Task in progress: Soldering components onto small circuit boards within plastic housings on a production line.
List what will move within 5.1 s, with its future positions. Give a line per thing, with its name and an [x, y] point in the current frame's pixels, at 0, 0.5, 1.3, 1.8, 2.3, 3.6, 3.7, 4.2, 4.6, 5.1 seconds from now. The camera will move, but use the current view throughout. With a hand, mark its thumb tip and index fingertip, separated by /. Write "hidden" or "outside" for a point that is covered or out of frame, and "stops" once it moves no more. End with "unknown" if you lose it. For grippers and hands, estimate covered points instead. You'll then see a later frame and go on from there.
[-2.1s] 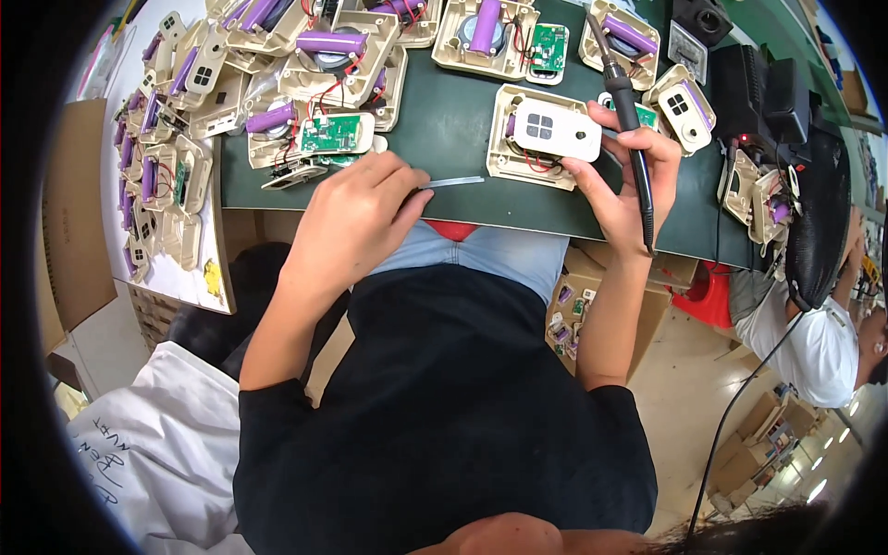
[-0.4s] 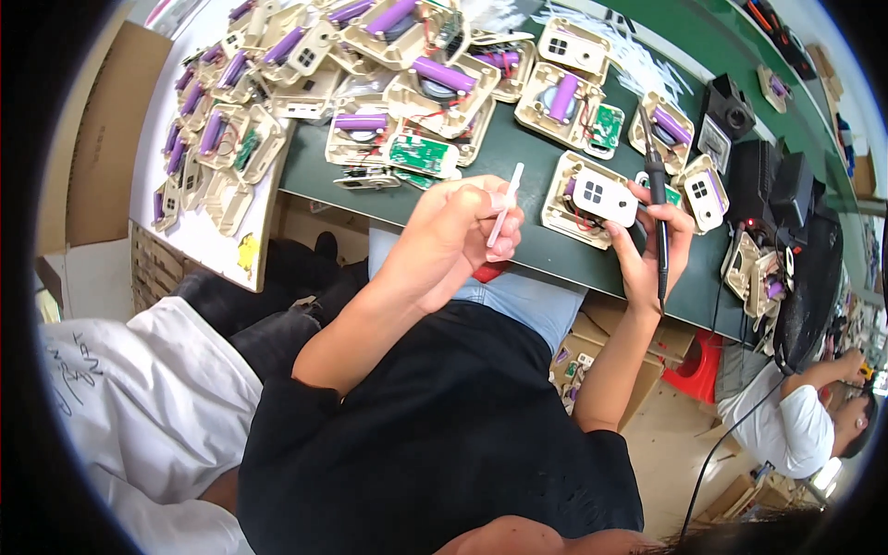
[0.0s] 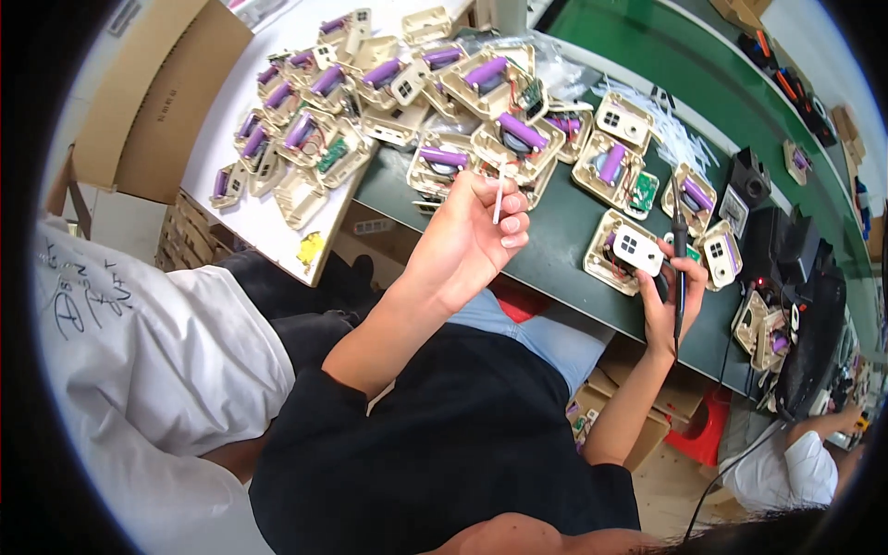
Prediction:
translucent white plastic strip: [499, 194] [440, 162] [433, 159] [128, 201] stops
translucent white plastic strip: hidden hidden hidden hidden hidden [603, 111] [600, 121] [546, 261] [543, 256] [540, 278]
left hand: [495, 181]/[502, 196] [437, 147]/[455, 159] [423, 146]/[442, 162] [391, 158]/[376, 142] [401, 179]/[379, 162] [649, 124]/[644, 112] [624, 156]/[622, 142] [528, 266]/[535, 258] [526, 266]/[537, 257] [527, 273]/[534, 263]

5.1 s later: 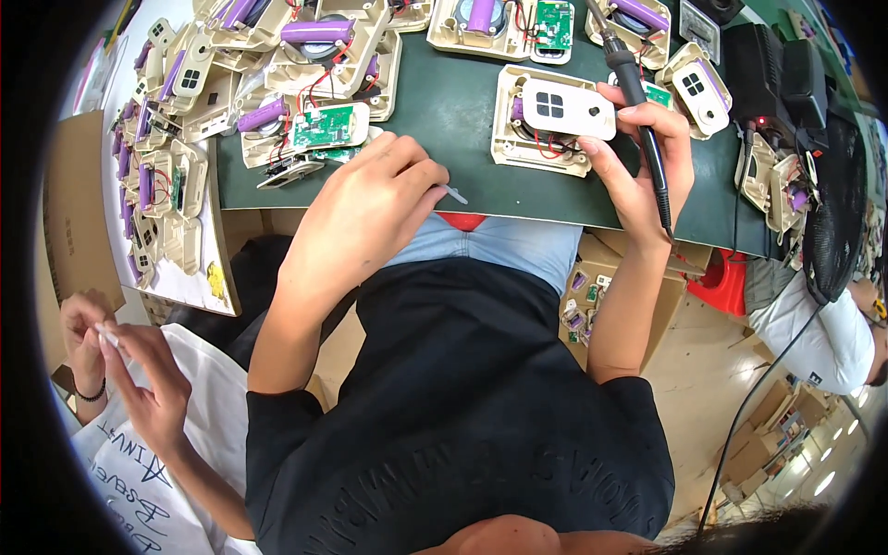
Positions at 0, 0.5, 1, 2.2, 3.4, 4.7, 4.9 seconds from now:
black soldering iron: [633, 89] [643, 89] [615, 78] [629, 84] [625, 81] [642, 88] [641, 87]
beige housing with battery and wired panel: [551, 118] [566, 119] [542, 115] [561, 112] [551, 115] [569, 118] [569, 118]
translucent white plastic strip: [454, 194] [445, 194] [493, 166] [467, 164] hidden [504, 186] [505, 187]
left hand: [434, 195]/[437, 180] [231, 239]/[237, 244] [539, 74]/[550, 73] [440, 176]/[439, 170] [486, 176]/[481, 178] [484, 192]/[480, 195] [483, 191]/[479, 197]
right hand: [577, 141]/[626, 108] [595, 141]/[637, 117] [572, 136]/[608, 103] [592, 130]/[620, 105] [582, 132]/[617, 105] [604, 134]/[635, 108] [606, 133]/[637, 109]

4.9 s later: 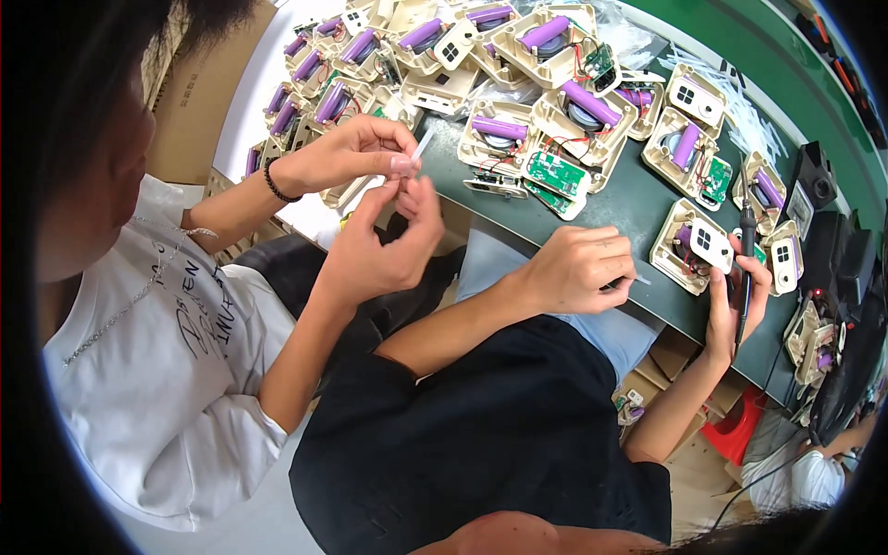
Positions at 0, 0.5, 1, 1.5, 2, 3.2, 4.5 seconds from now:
translucent white plastic strip: [640, 279] [640, 275] [639, 274] [637, 259] hidden [669, 276] [667, 269]
left hand: [621, 275]/[621, 278] [624, 273]/[624, 273] [623, 271]/[623, 270] [619, 262]/[619, 262] [647, 267]/[650, 266] [642, 277]/[667, 271] [641, 270]/[669, 268]
right hand: [713, 268]/[739, 258] [713, 270]/[740, 258] [713, 268]/[739, 258] [706, 265]/[731, 255] [701, 260]/[726, 249] [696, 262]/[723, 248] [702, 258]/[729, 244]

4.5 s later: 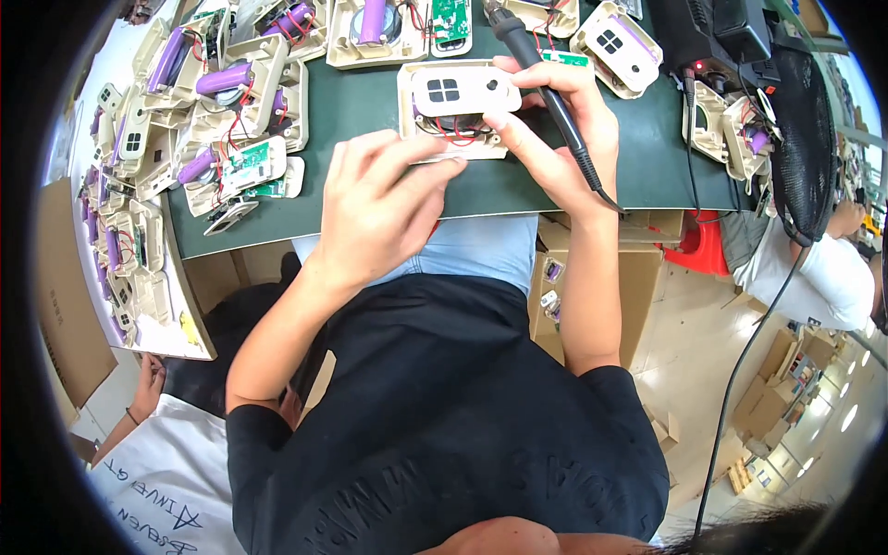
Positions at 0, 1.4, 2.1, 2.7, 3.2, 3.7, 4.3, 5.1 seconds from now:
black soldering iron: [530, 62] [535, 60] [639, 108] [607, 204] [599, 203] [599, 201] [596, 201] [565, 201]
left hand: [427, 178]/[451, 156] [437, 151]/[411, 65] [436, 152]/[424, 62] [441, 146]/[415, 74] stops
right hand: [489, 115]/[516, 75] [506, 108]/[525, 76] [704, 209]/[654, 100] [678, 205]/[656, 208] [653, 201]/[642, 207] [653, 201]/[642, 207] [652, 203]/[640, 205] [619, 198]/[612, 203]

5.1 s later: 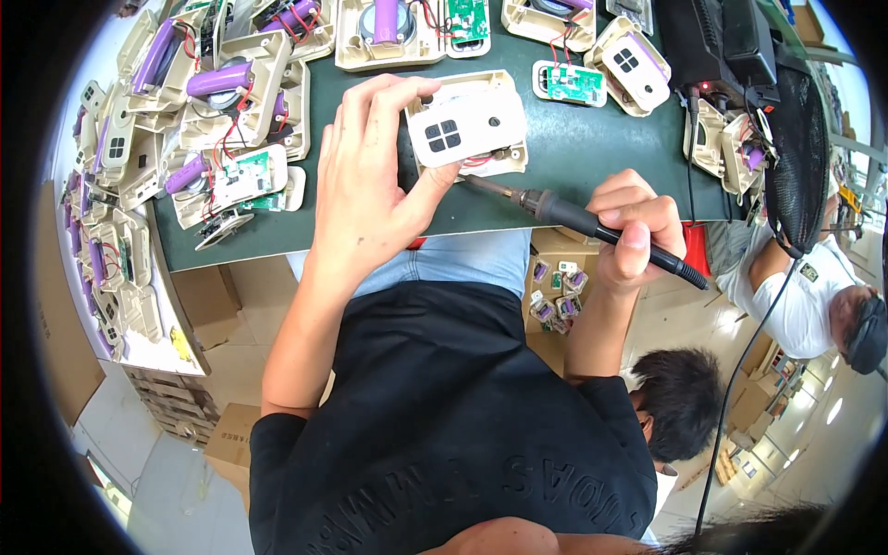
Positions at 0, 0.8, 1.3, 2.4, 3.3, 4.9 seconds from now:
black soldering iron: [576, 218] [653, 192] [653, 206] [648, 167] [661, 180] [540, 66]
beige housing with battery and wired panel: [468, 125] [466, 157] outside outside stops
beige housing with battery and wired panel: [388, 31] [388, 31] [388, 31] [405, 39] [464, 126] [475, 101]
left hand: [452, 161]/[428, 86] [434, 216]/[416, 78] outside [418, 118]/[412, 71] [442, 211]/[463, 185] outside
right hand: [629, 218]/[620, 220] [706, 208]/[676, 208] [697, 219]/[669, 213] [695, 187]/[667, 182] [712, 198]/[681, 191] [474, 143]/[524, 113]

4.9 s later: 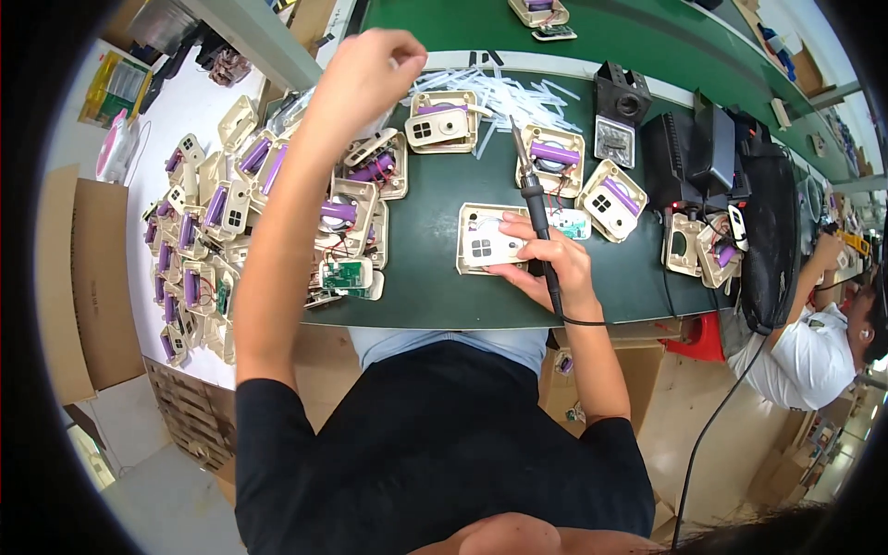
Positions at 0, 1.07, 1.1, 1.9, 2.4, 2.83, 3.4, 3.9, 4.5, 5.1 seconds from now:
translucent white plastic strip: hidden [460, 298] [462, 298] [460, 297] [467, 301] [460, 303] [492, 270] stops
left hand: [421, 71]/[414, 65] [440, 308]/[443, 299] [441, 307]/[444, 297] [439, 305]/[442, 297] [444, 304]/[453, 295] [442, 307]/[445, 298] [476, 280]/[484, 270] [481, 271]/[485, 265] [470, 278]/[488, 264] [468, 281]/[486, 268]
right hand: [493, 267]/[523, 249] [492, 259]/[526, 240] [492, 259]/[526, 240] [494, 264]/[527, 242] [492, 262]/[523, 242] [493, 260]/[522, 242] [495, 253]/[524, 237] stops

